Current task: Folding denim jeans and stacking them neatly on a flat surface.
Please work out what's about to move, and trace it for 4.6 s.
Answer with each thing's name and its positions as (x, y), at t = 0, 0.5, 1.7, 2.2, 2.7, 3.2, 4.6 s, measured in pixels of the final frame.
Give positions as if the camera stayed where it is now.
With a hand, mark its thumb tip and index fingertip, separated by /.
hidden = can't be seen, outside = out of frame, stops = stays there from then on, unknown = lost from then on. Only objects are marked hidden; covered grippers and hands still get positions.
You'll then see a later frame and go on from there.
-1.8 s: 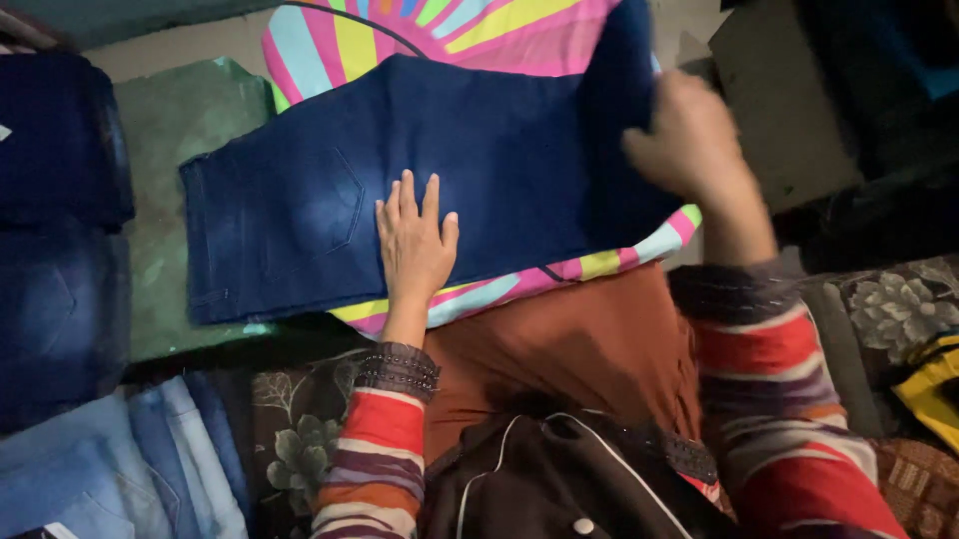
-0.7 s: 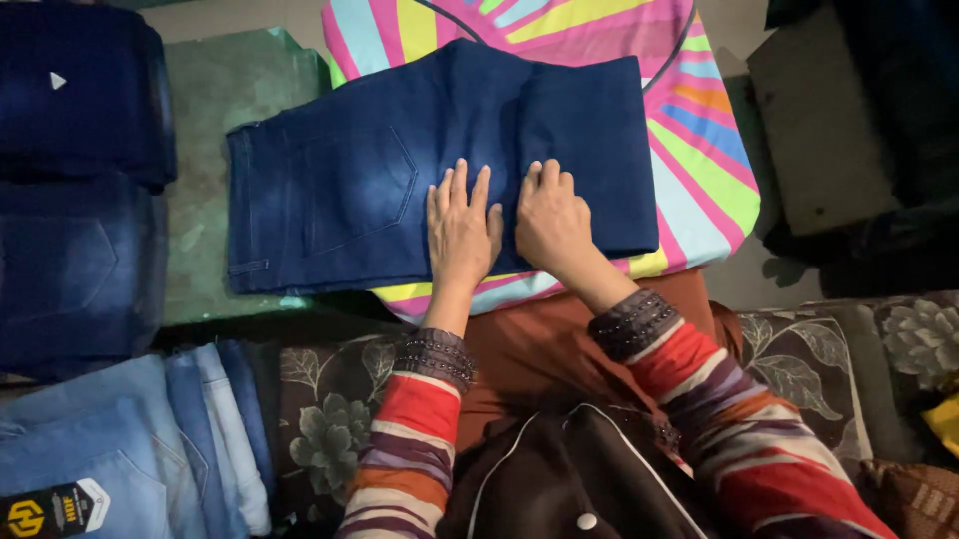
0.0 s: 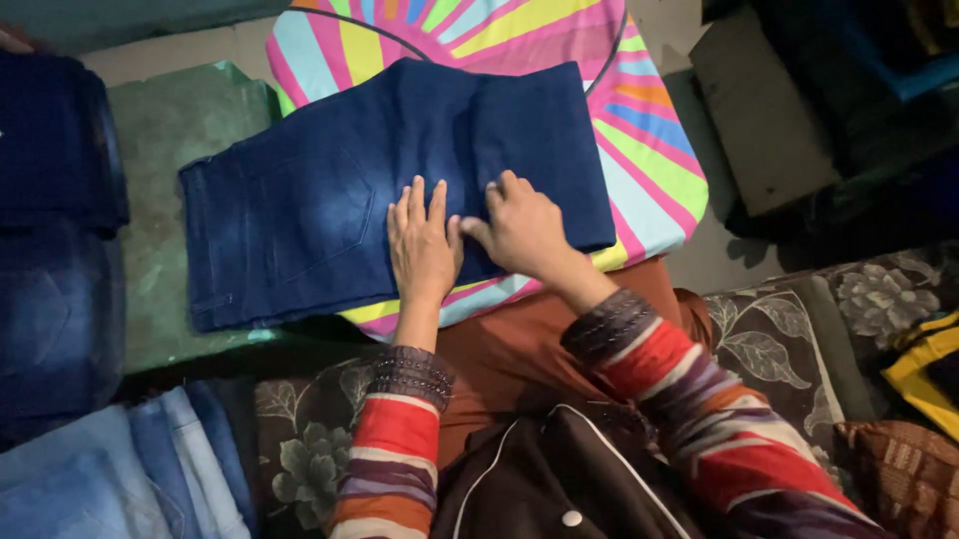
dark blue jeans with tan tag: (402, 195) (400, 191) (419, 168) (416, 183) stops
left hand: (456, 221)/(441, 184) (451, 216)/(439, 180) (536, 154)/(517, 106) (518, 259)/(510, 213) (410, 255)/(387, 218) stops
right hand: (476, 221)/(499, 185) (517, 145)/(531, 87) (540, 139)/(535, 90) (523, 233)/(515, 178) (533, 232)/(520, 188) (531, 225)/(524, 177) (484, 158)/(480, 109)

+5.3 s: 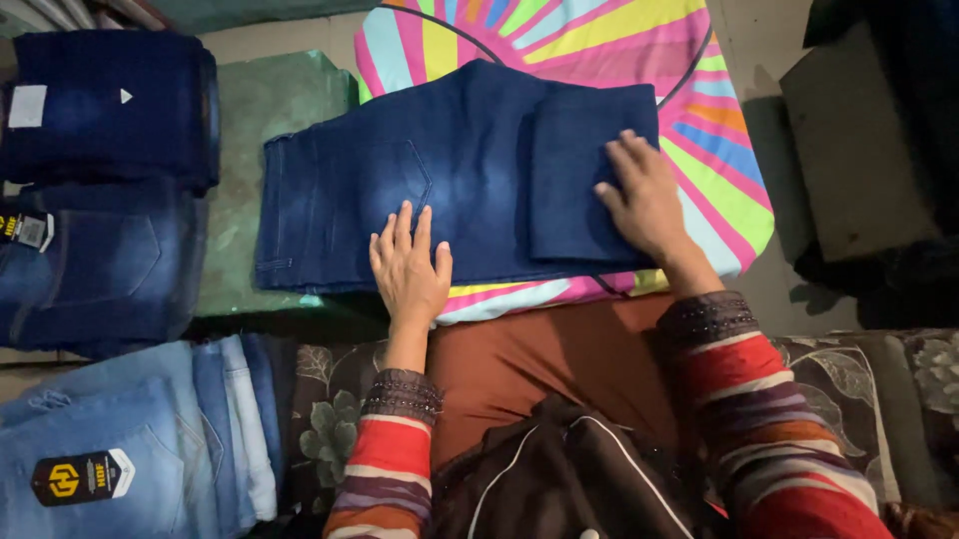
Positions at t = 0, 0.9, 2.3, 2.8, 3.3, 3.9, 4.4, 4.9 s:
dark blue jeans with tan tag: (462, 183) (528, 172) (518, 172) (505, 173) (520, 163) (522, 167) (511, 174) (502, 174)
left hand: (445, 246)/(428, 209) (438, 251)/(418, 218) (561, 240)/(555, 192) (555, 246)/(547, 202) (550, 244)/(540, 203) (543, 248)/(534, 205) stops
right hand: (599, 190)/(610, 148) (709, 175)/(728, 149) (581, 215)/(581, 162) (634, 170)/(660, 116) (684, 151)/(721, 141) (599, 189)/(637, 153) (601, 164)/(609, 159) (545, 194)/(572, 162)

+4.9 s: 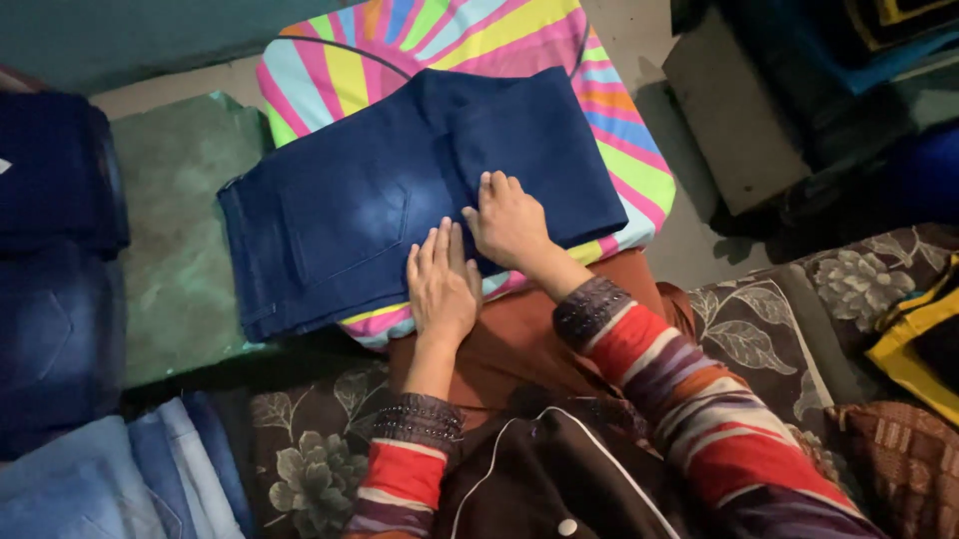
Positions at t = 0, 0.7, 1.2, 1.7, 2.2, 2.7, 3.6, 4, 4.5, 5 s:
dark blue jeans with tan tag: (423, 199) (428, 194) (427, 189) (429, 190) (427, 195) (423, 204) (438, 189) (441, 185) (438, 193) (432, 181)
left hand: (472, 266)/(458, 225) (492, 202)/(470, 171) (495, 204)/(485, 162) (520, 177)/(492, 134) (524, 176)/(496, 128) (519, 209)/(486, 166) (329, 258)/(298, 243) (277, 267)/(244, 276) (270, 290)/(253, 286) (283, 194)/(249, 166)
right hand: (469, 212)/(489, 178) (551, 184)/(555, 139) (546, 194)/(553, 142) (539, 193)/(537, 140) (514, 113)/(517, 76) (525, 151)/(553, 101) (534, 183)/(555, 134) (532, 187)/(551, 138) (531, 187)/(545, 141) (526, 182)/(535, 136)

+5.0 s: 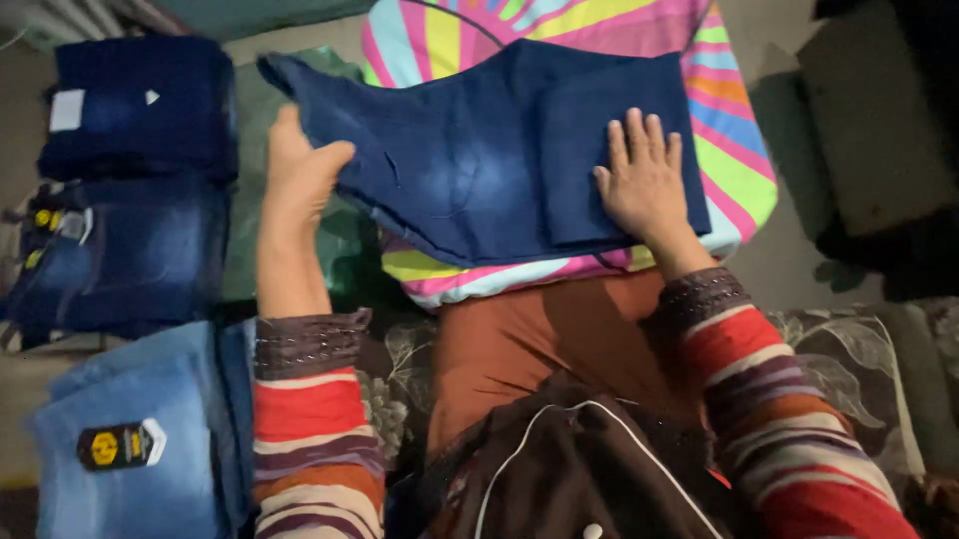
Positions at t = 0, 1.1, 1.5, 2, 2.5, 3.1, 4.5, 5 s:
dark blue jeans with tan tag: (502, 157) (553, 153) (559, 146) (583, 136) (588, 134) (594, 121) (570, 114) (544, 166)
left hand: (358, 152)/(332, 121) (506, 197)/(487, 169) (525, 213)/(499, 163) (561, 125)/(556, 72) (560, 69)/(546, 39) (550, 195)/(530, 144) (488, 80)/(455, 62) (466, 181)/(431, 148)
right hand: (596, 171)/(615, 123) (611, 129)/(631, 117) (650, 129)/(677, 111) (552, 190)/(566, 139) (550, 193)/(564, 137) (556, 202)/(570, 145) (676, 103)/(680, 35) (564, 174)/(582, 117)

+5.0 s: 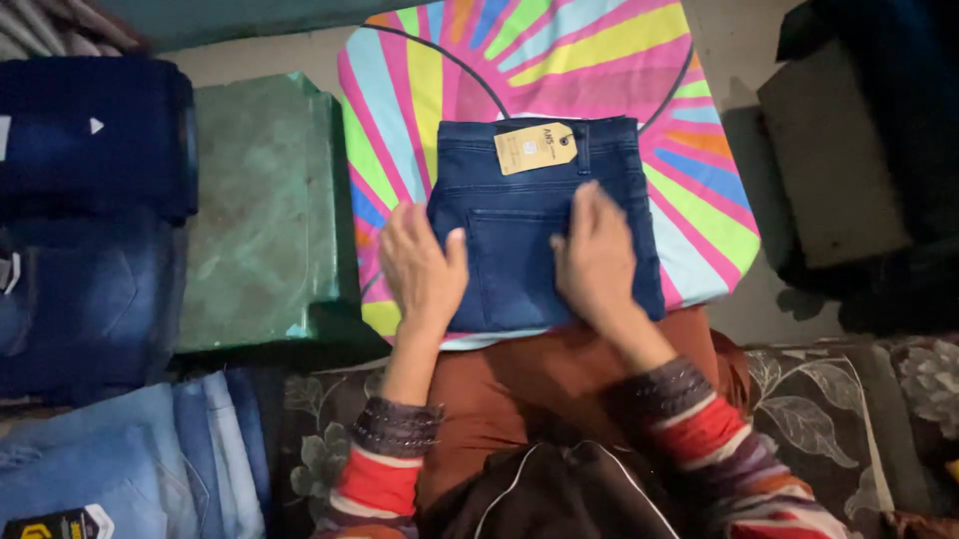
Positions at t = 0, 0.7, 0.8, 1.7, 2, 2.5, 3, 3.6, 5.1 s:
dark blue jeans with tan tag: (539, 225) (529, 226) (532, 229) (538, 226) (540, 226) (543, 215) (541, 219) (452, 259) (16, 307)
left hand: (460, 236)/(425, 204) (503, 245)/(480, 200) (494, 269)/(468, 221) (493, 229)/(454, 191) (497, 238)/(456, 202) (479, 197)/(431, 191) (465, 217)/(439, 198) (363, 297)/(337, 286) (171, 339)/(122, 330)
right hand: (558, 232)/(579, 181) (546, 260)/(567, 207) (576, 260)/(606, 207) (557, 262)/(582, 210) (558, 233)/(584, 187) (608, 215)/(658, 196) (616, 212)/(654, 218) (571, 276)/(554, 229) (368, 309)/(340, 290)

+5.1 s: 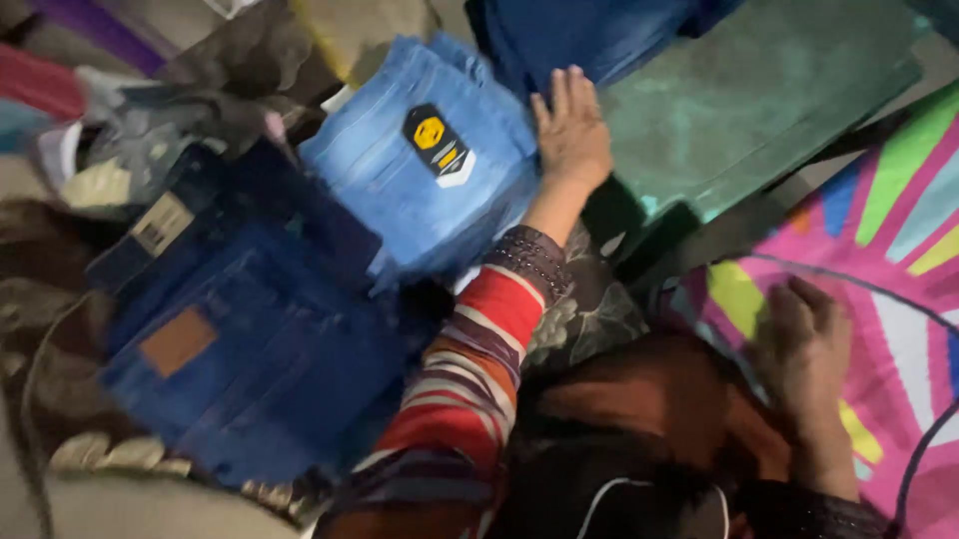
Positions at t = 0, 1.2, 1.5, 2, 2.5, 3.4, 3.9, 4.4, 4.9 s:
blue jeans with brown stitching: (255, 352) hidden outside outside outside outside outside outside outside
right hand: (767, 321)/(781, 287) outside/(787, 515) outside outside outside outside outside unknown

